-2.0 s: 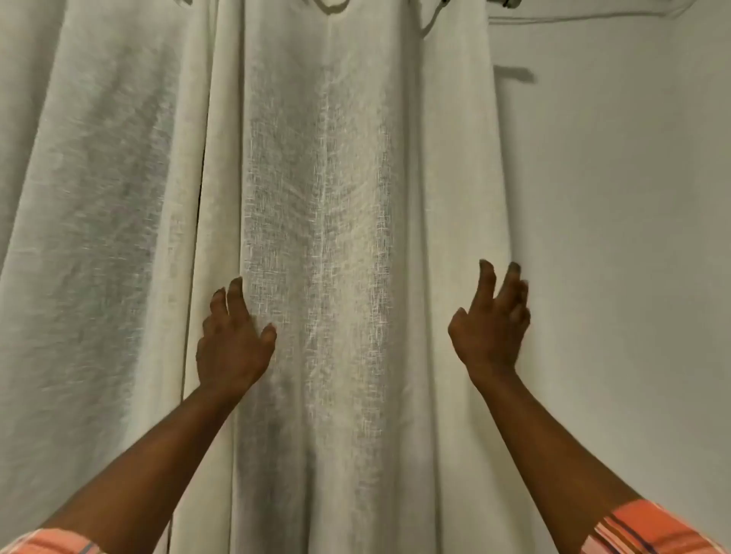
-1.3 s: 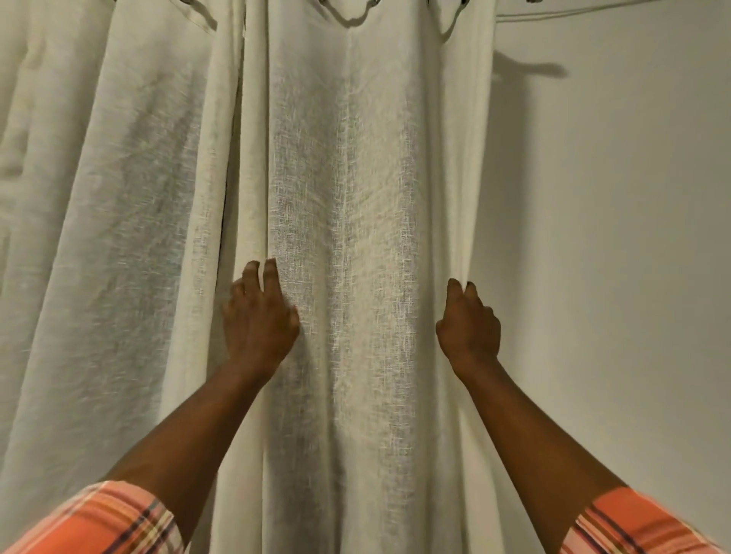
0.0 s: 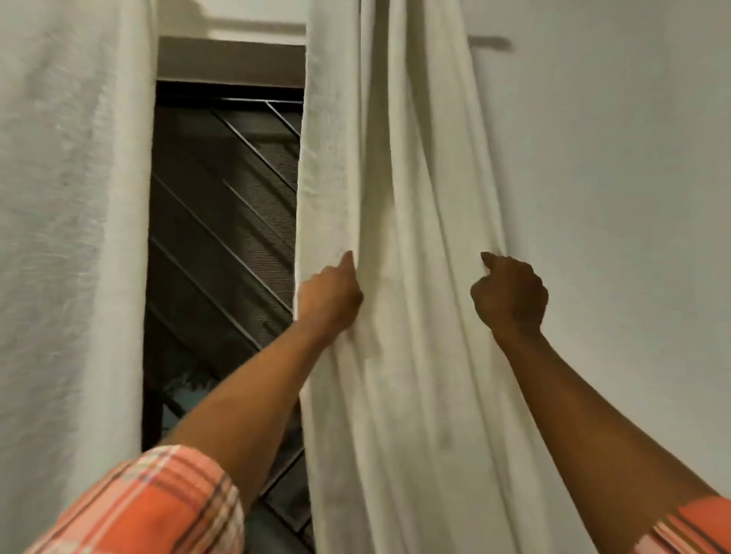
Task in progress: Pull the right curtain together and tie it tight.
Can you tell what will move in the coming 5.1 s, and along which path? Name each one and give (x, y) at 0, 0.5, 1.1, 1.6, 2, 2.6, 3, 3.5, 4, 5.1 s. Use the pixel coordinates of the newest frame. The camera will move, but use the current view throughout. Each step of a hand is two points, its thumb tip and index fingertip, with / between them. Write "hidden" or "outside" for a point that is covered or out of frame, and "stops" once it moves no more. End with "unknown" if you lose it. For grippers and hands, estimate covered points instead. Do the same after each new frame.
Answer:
cream linen curtain panel: (405, 286) (315, 256) (215, 275) (291, 280) (290, 246) (277, 304) (260, 300) (257, 306) (279, 306) (266, 309)
left hand: (344, 280)/(348, 256) (261, 257)/(266, 264) (147, 262)/(151, 272) (257, 243)/(248, 195) (300, 253)/(270, 218) (195, 268)/(190, 272) (257, 333)/(252, 339) (278, 356)/(264, 318) (296, 389)/(301, 354) (305, 366)/(303, 340)
right hand: (501, 288)/(491, 267) (349, 223)/(347, 185) (261, 265)/(248, 232) (336, 243)/(334, 204) (313, 259)/(318, 249) (359, 289)/(358, 289) (279, 322)/(285, 317) (288, 326)/(296, 328) (323, 339)/(330, 344) (307, 336)/(308, 350)

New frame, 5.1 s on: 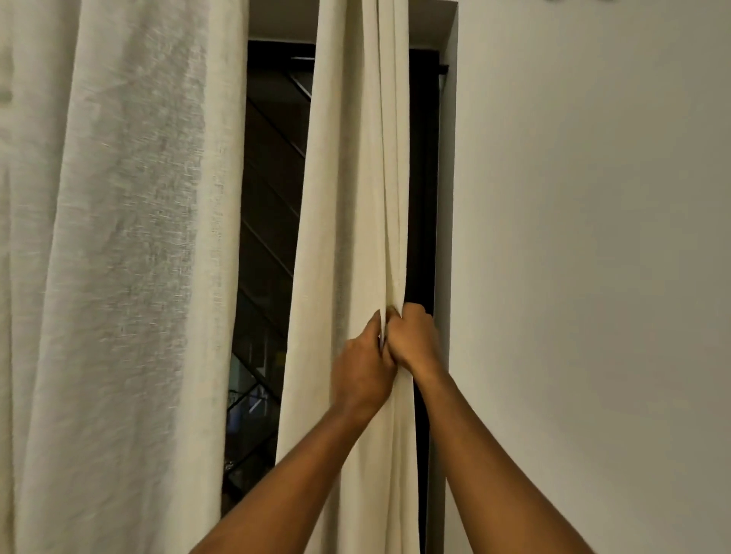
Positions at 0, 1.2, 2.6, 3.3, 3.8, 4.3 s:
cream linen curtain panel: (352, 274) (350, 274) (339, 147) (343, 161) (351, 282) (333, 212)
left hand: (392, 332)/(388, 306) (368, 362)/(368, 347) (395, 188)/(368, 114) (388, 192)/(373, 188) unknown
right hand: (392, 303)/(389, 316) (385, 319)/(387, 327) (347, 98)/(345, 62) (348, 121)/(348, 113) (343, 419)/(345, 409) (343, 192)/(350, 182)

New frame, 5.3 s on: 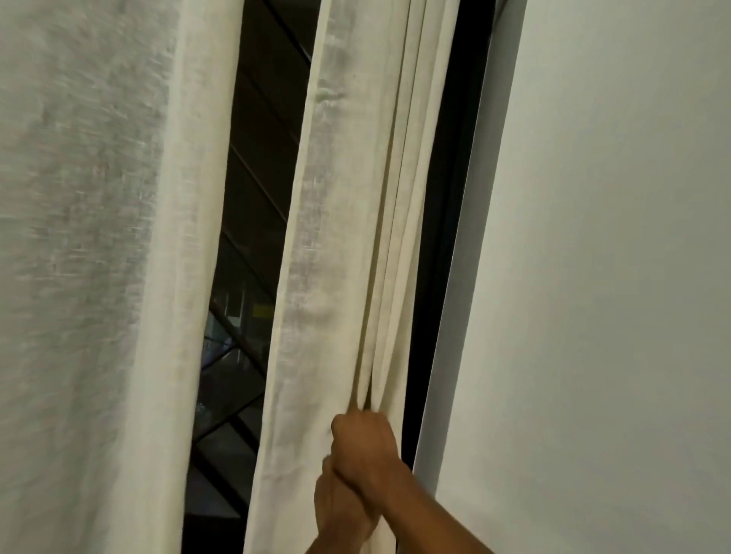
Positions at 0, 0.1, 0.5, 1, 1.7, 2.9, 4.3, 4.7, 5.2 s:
cream linen curtain panel: (348, 263) (347, 270) (337, 227) (340, 266) (357, 333) (351, 376) (384, 347) (399, 346) (380, 347)
cream fabric tieback strip: hidden hidden hidden hidden hidden hidden (309, 523) (258, 547) (325, 544)
right hand: (343, 441)/(349, 451) (338, 424)/(346, 431) (368, 168)/(369, 125) (368, 238)/(370, 231) (346, 403)/(343, 358) (378, 515)/(373, 466) (332, 529)/(361, 492) (363, 500)/(383, 479) (317, 499)/(343, 486)

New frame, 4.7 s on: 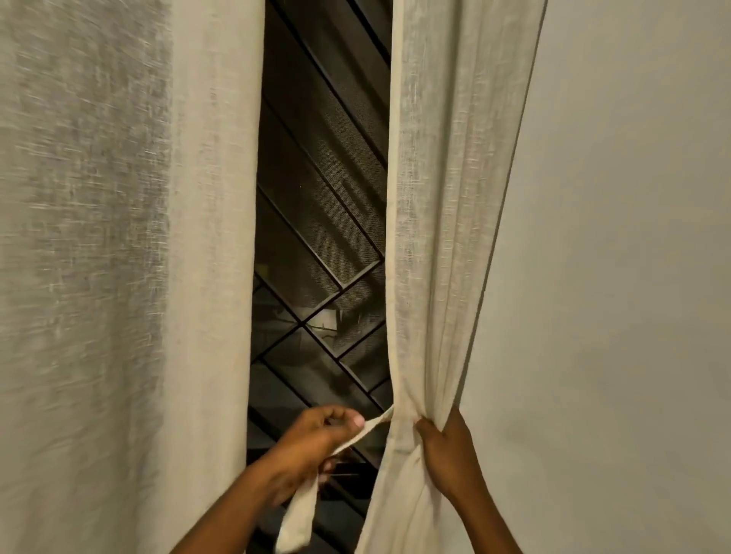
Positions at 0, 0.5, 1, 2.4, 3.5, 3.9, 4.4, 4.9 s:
cream linen curtain panel: (436, 274) (422, 273) (425, 287) (416, 351) (425, 365) (397, 365) (390, 361) (386, 359)
cream fabric tieback strip: (326, 457) (386, 449) (415, 455) (403, 452) (404, 477) (404, 480) (393, 454) (389, 454)
left hand: (364, 419)/(363, 429) (413, 471)/(411, 443) (423, 501)/(397, 429) (422, 480)/(420, 442) (403, 463)/(403, 452) (409, 478)/(408, 438) (407, 502)/(386, 437) (383, 466)/(369, 417)
right hand: (414, 412)/(426, 395) (377, 412)/(393, 402) (424, 441)/(416, 437) (413, 449)/(402, 424) (402, 432)/(433, 407) (426, 427)/(415, 424) (407, 459)/(398, 455) (405, 462)/(399, 451)

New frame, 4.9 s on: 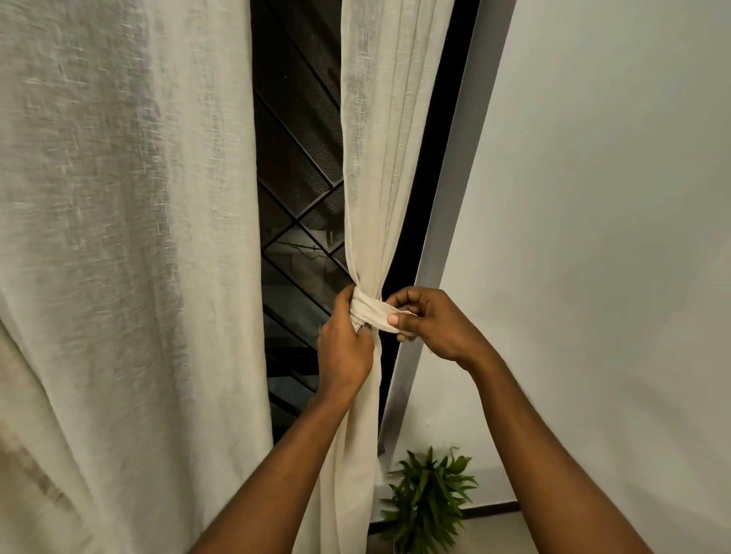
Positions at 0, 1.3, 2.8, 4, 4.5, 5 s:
cream linen curtain panel: (372, 240) (374, 242) (397, 245) (384, 251) (385, 258) (384, 262)
cream fabric tieback strip: (375, 312) (371, 304) (386, 327) (384, 293) stops
left hand: (370, 322)/(359, 286) (378, 321)/(367, 293) (383, 349)/(382, 322) (356, 388)/(351, 372) (367, 376)/(358, 366) (365, 380)/(357, 388)
right hand: (387, 315)/(383, 308) (374, 309)/(381, 280) (393, 329)/(387, 333) (377, 361)/(380, 352) (376, 370)/(378, 366) (368, 375)/(372, 375)

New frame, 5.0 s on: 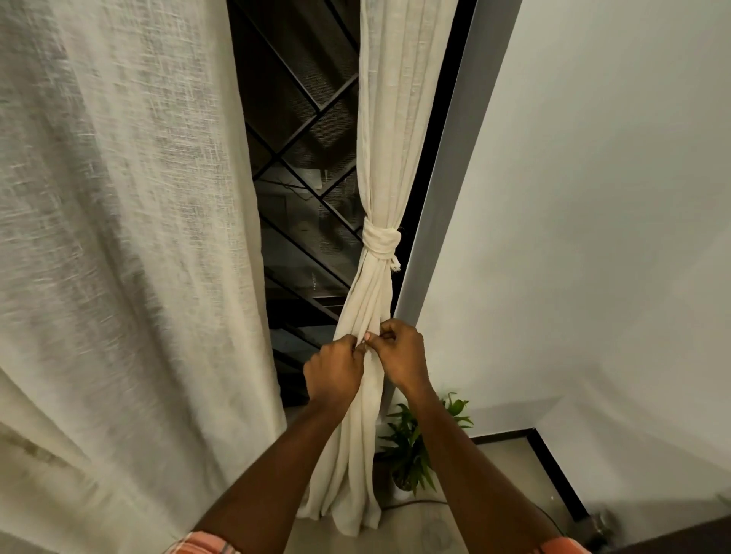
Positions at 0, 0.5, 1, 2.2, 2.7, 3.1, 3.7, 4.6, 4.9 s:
cream linen curtain panel: (384, 206) (384, 207) (395, 216) (395, 216) (397, 218) (409, 217) (396, 211) (407, 209) (407, 212)
left hand: (363, 340)/(355, 347) (366, 362)/(359, 367) (363, 376)/(351, 365) (362, 378)/(356, 370) (358, 379)/(336, 366) (341, 383)/(331, 365) (373, 388)/(364, 371) (369, 384)/(362, 394) (377, 386)/(370, 389)
right hand: (366, 333)/(370, 333) (384, 344)/(387, 344) (377, 358)/(381, 347) (381, 358)/(384, 356) (371, 369)/(374, 362) (394, 368)/(397, 375) (368, 363)/(370, 337) (370, 319)/(370, 299) (389, 316)/(381, 297)

